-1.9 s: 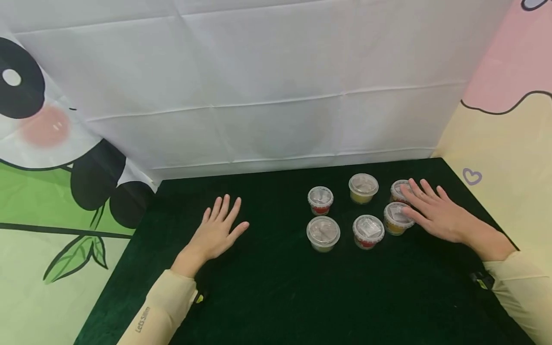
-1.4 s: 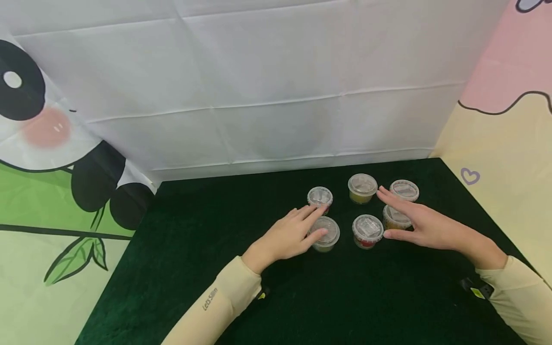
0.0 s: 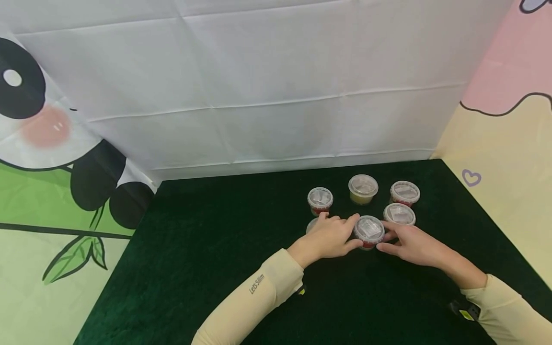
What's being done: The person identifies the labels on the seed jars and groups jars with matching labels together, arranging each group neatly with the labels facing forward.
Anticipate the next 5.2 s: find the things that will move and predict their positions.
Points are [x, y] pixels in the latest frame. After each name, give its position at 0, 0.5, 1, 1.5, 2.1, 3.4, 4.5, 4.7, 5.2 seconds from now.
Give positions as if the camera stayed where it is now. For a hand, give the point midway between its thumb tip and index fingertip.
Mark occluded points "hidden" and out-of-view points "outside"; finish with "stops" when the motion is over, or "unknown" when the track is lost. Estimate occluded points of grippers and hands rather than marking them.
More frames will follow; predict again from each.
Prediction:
clear lidded seed jar with red label: [368, 232] [368, 232] [370, 226] [367, 215] [359, 211] [326, 192] [297, 188] stops
left hand: [352, 228] [352, 227] [353, 223] [350, 212] [343, 209] [311, 189] [280, 180] stops
right hand: [367, 235] [367, 233] [370, 227] [366, 216] [359, 211] [328, 190] [300, 182] stops

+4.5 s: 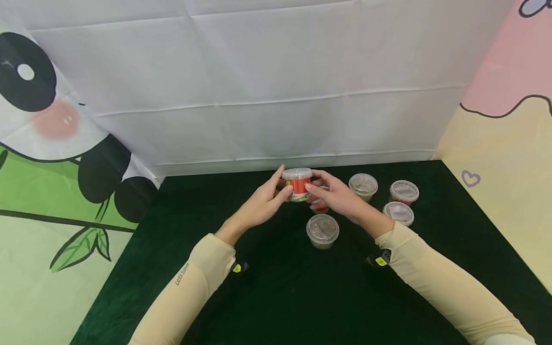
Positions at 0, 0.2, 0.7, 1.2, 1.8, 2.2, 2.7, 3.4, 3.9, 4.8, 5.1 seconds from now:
clear lidded seed jar with red label: [298, 184] [297, 184] [295, 186] [296, 185] [299, 183] [300, 183] [302, 183] [301, 185] [300, 185] [291, 191] [286, 193]
left hand: [281, 176] [281, 177] [280, 177] [280, 177] [284, 175] [285, 177] [285, 177] [284, 178] [282, 180] [275, 184] [270, 186]
right hand: [301, 179] [300, 179] [299, 181] [300, 181] [301, 178] [302, 178] [305, 175] [303, 177] [303, 176] [293, 182] [288, 184]

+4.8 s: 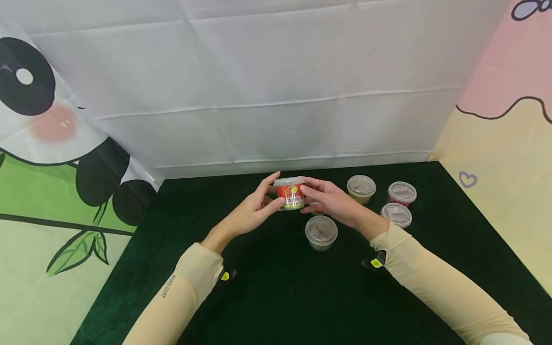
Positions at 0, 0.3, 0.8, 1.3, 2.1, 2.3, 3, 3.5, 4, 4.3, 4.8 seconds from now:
clear lidded seed jar with red label: [290, 193] [285, 195] [281, 199] [276, 196] [256, 199] [252, 200] [246, 199] stops
left hand: [273, 186] [268, 188] [264, 192] [260, 195] [243, 198] [239, 198] [232, 196] [228, 193] stops
right hand: [292, 184] [286, 186] [283, 190] [277, 191] [257, 193] [254, 195] [248, 196] [246, 197] [246, 199] stops

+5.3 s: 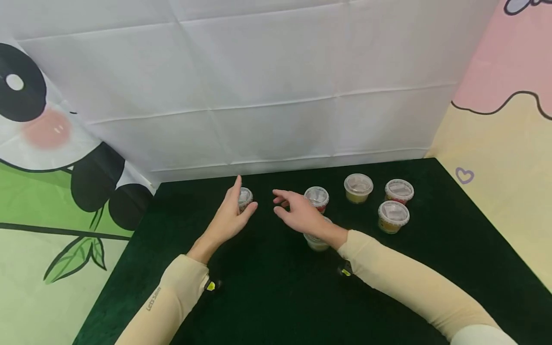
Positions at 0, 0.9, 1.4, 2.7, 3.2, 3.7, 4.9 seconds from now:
clear lidded seed jar with yellow label: [317, 240] [317, 240] [317, 233] [318, 233] [313, 216] [309, 198] [302, 200]
left hand: [241, 189] [296, 234] [298, 234] [299, 236] [294, 218] [290, 200] [285, 195]
right hand: [267, 198] [326, 226] [321, 226] [319, 227] [314, 208] [313, 190] [308, 187]

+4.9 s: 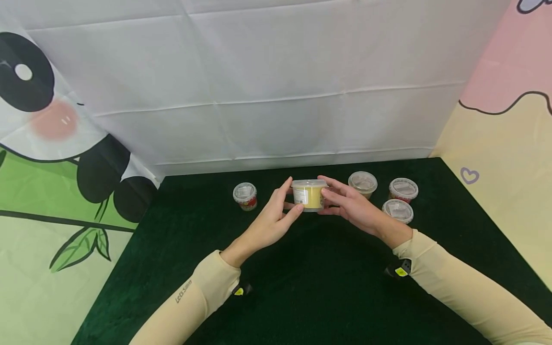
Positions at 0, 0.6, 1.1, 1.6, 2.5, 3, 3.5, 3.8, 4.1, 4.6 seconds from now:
right hand: [313, 183] [313, 184] [313, 186] [313, 187] [309, 190] [308, 189] [307, 192] stops

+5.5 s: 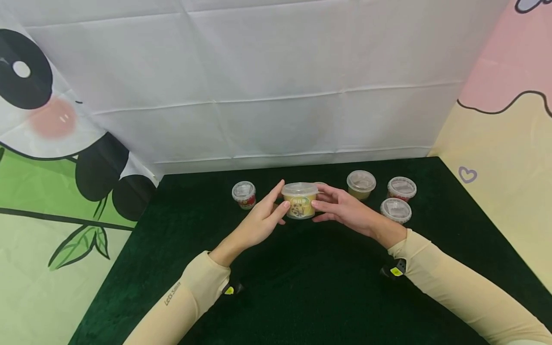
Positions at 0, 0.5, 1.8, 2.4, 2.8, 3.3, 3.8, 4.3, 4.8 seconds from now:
clear lidded seed jar with yellow label: [300, 200] [298, 201] [284, 207] [278, 211] [268, 216] [251, 220] [243, 226] [240, 227] [239, 229]
left hand: [279, 190] [277, 191] [265, 198] [259, 207] [249, 212] [234, 217] [226, 223] stops
right hand: [304, 193] [303, 193] [288, 201] [282, 204] [271, 209] [254, 212] [244, 220] [241, 221] [240, 224]

